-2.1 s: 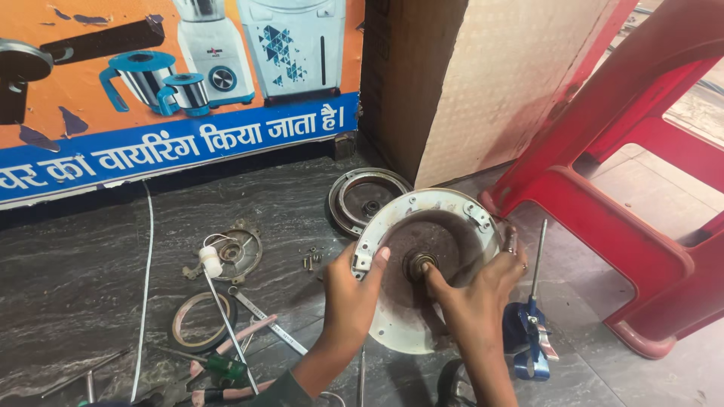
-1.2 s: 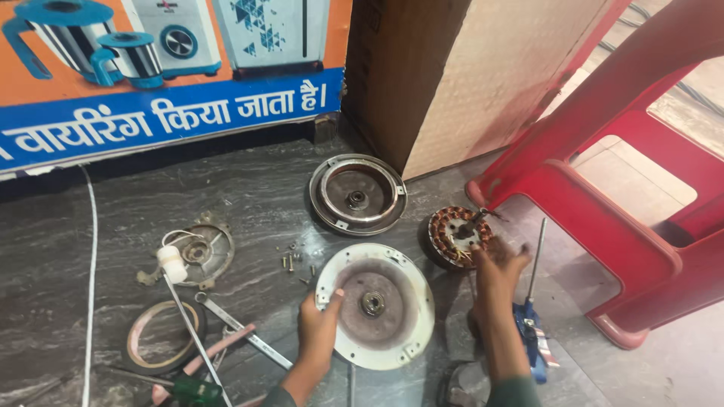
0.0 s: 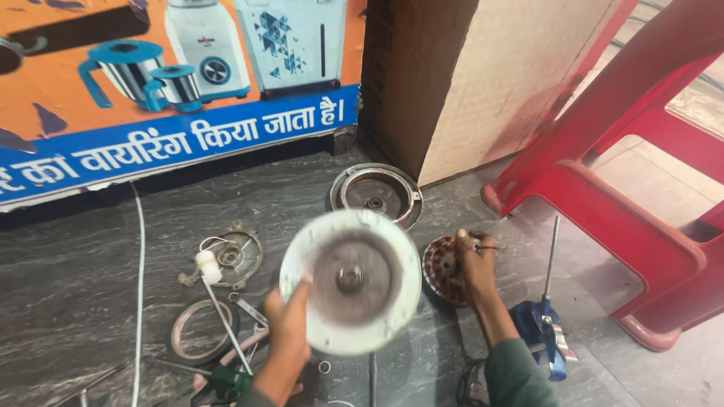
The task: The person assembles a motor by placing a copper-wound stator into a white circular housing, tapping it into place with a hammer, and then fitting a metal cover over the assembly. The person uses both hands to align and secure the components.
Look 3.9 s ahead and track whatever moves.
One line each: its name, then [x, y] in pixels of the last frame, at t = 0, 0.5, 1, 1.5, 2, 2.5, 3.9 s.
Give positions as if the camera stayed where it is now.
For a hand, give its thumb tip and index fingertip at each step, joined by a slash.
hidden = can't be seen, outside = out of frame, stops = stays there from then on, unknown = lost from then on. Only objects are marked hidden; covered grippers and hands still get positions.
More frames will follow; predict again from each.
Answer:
white circular motor housing: [351, 280] [386, 171] [413, 182] [453, 174] [471, 221] [509, 256] [444, 279]
copper-wound stator: [452, 269] [419, 257] [422, 265] [447, 244] [460, 265] [474, 301] hidden
left hand: [308, 284]/[309, 280] [348, 178]/[342, 172] [383, 184]/[379, 180] [425, 178]/[428, 151] [427, 242]/[447, 214] [469, 269]/[489, 246] [448, 321]/[461, 307]
right hand: [460, 226]/[467, 227] [421, 228]/[431, 214] [435, 246]/[438, 242] [437, 249]/[430, 252] [439, 261]/[438, 260] [450, 289]/[443, 272] [442, 279]/[434, 258]

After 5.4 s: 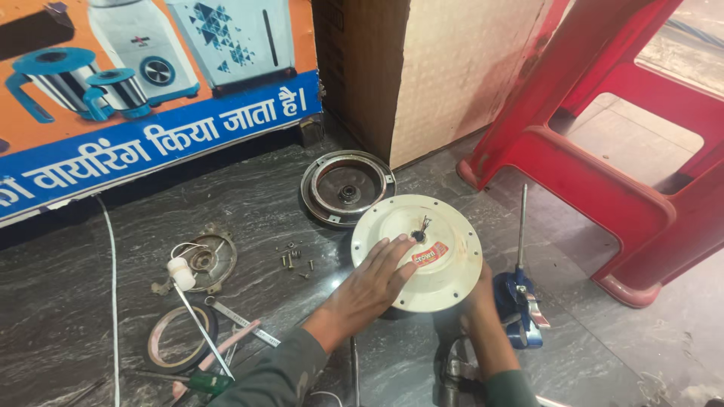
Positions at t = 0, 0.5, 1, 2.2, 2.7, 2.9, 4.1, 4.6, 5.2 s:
white circular motor housing: [417, 252] [409, 254] [408, 268] [409, 268] [409, 268] [411, 268] [427, 287] [422, 293] [425, 300]
left hand: [394, 282]/[411, 262] [383, 278]/[404, 258] [379, 332]/[405, 282] [416, 302]/[381, 223] [411, 306]/[390, 226] [413, 308]/[394, 225] [439, 313]/[404, 250] [434, 333]/[406, 255] [432, 317]/[411, 258]
right hand: [460, 255]/[454, 244] [432, 258]/[453, 226] [419, 282]/[442, 240] [400, 242]/[411, 225] [403, 238]/[410, 224] [406, 239]/[414, 225] [427, 258]/[430, 244] [419, 259]/[423, 251] [421, 266]/[418, 253]

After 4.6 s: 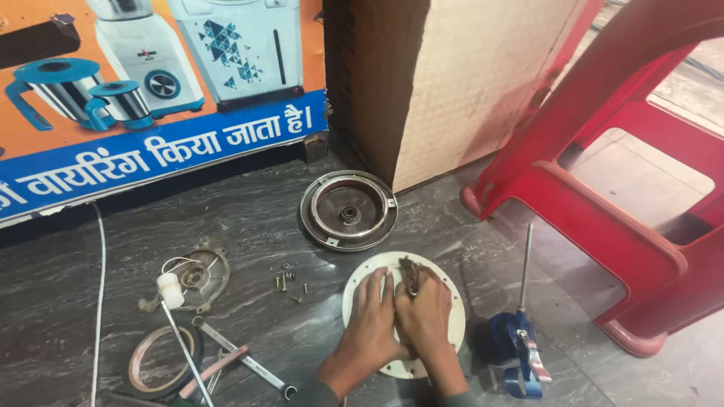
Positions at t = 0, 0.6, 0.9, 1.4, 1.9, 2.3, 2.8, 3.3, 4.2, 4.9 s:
left hand: [413, 357]/[391, 273] [413, 339]/[396, 277] [406, 332]/[387, 275] [426, 341]/[403, 278] [423, 346]/[395, 281] [417, 341]/[397, 281] [419, 331]/[399, 272] [415, 335]/[403, 279] [425, 339]/[396, 276] [423, 339]/[397, 277]
right hand: [404, 279]/[409, 271] [406, 286]/[404, 273] [398, 283]/[399, 264] [414, 284]/[420, 262] [400, 291]/[420, 263] [404, 285]/[412, 271] [404, 284]/[426, 263] [407, 280]/[418, 267] [401, 283]/[403, 269] [402, 282]/[406, 272]

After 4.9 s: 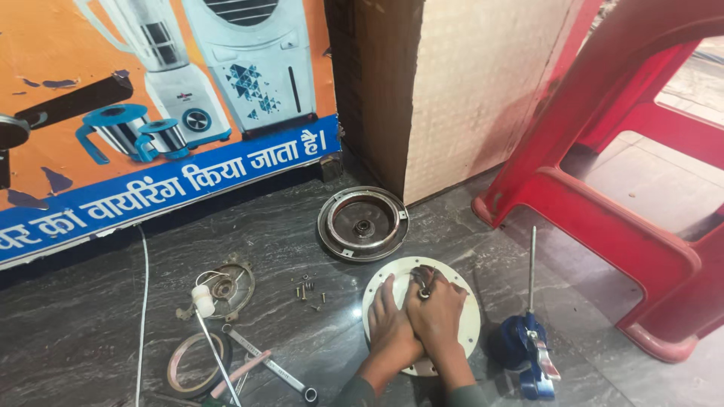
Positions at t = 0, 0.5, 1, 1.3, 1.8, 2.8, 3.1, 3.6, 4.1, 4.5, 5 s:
left hand: [438, 335]/[411, 278] [438, 334]/[415, 283] [436, 323]/[413, 276] [432, 340]/[402, 283] [426, 321]/[396, 265] [433, 325]/[427, 268] [439, 320]/[415, 258] [440, 332]/[418, 270] [436, 334]/[423, 273] [442, 336]/[425, 273] [452, 355]/[425, 271]
right hand: [416, 282]/[419, 273] [418, 280]/[434, 261] [415, 286]/[424, 267] [409, 282]/[414, 267] [402, 268]/[409, 255] [432, 271]/[432, 260] [415, 266]/[419, 257] [417, 268]/[420, 266] [419, 268]/[423, 264] [421, 268]/[426, 263] [413, 295]/[428, 256]

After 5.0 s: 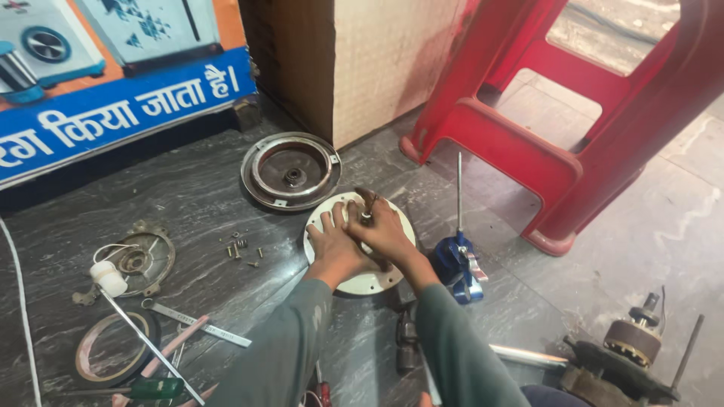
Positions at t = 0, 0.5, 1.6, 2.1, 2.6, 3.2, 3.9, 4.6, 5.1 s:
white circular motor housing: [359, 243] [359, 244] [355, 237] [350, 241] [357, 238] [362, 236] [372, 235] [373, 236] [372, 243]
copper-wound stator: hidden hidden [375, 227] [358, 229] [366, 228] [369, 232] [381, 232] [380, 234] [378, 240]
left hand: [385, 274]/[354, 204] [381, 249]/[355, 200] [349, 230]/[372, 223] [282, 215]/[304, 227] [345, 210]/[318, 197] [327, 204]/[326, 188] [348, 214]/[347, 183] [343, 213]/[343, 185] [336, 217]/[334, 195]
right hand: [344, 223]/[355, 186] [377, 222]/[411, 199] [347, 254]/[344, 241] [380, 222]/[383, 212] [405, 231]/[410, 223] [383, 233]/[393, 196] [389, 232]/[405, 215] [385, 245]/[409, 192] [407, 227]/[405, 215]

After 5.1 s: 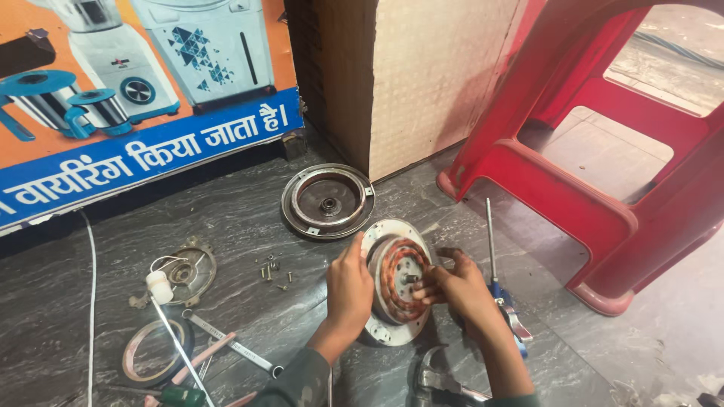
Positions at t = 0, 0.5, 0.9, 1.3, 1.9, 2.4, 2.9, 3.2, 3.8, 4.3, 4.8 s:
white circular motor housing: [395, 283] [396, 280] [357, 273] [368, 264] [399, 244] [374, 254] [382, 255] [379, 252] [355, 259] [368, 259] [358, 257]
copper-wound stator: [403, 279] [404, 279] [368, 272] [384, 261] [386, 258] [387, 256] [394, 257] [392, 254] [365, 257] [378, 257] [368, 256]
claw hammer with steel handle: [450, 389] [450, 389] [441, 376] [445, 282] [460, 361] [471, 344] [425, 342] [420, 329] [432, 304] [437, 309] [427, 305]
left hand: [361, 253]/[361, 231] [364, 257]/[365, 232] [336, 245]/[339, 218] [367, 217]/[362, 203] [409, 220]/[408, 217] [384, 216]/[381, 216] [392, 214]/[387, 213] [387, 211]/[383, 208] [339, 215]/[337, 210] [356, 213]/[354, 213] [355, 214]/[348, 215]
right hand: [435, 269]/[434, 255] [455, 303]/[470, 270] [447, 375]/[448, 347] [450, 285]/[469, 269] [465, 276]/[467, 282] [493, 273]/[476, 285] [463, 287]/[448, 296] [450, 276]/[432, 290] [460, 266]/[443, 281] [457, 277]/[447, 278] [431, 270]/[427, 278]

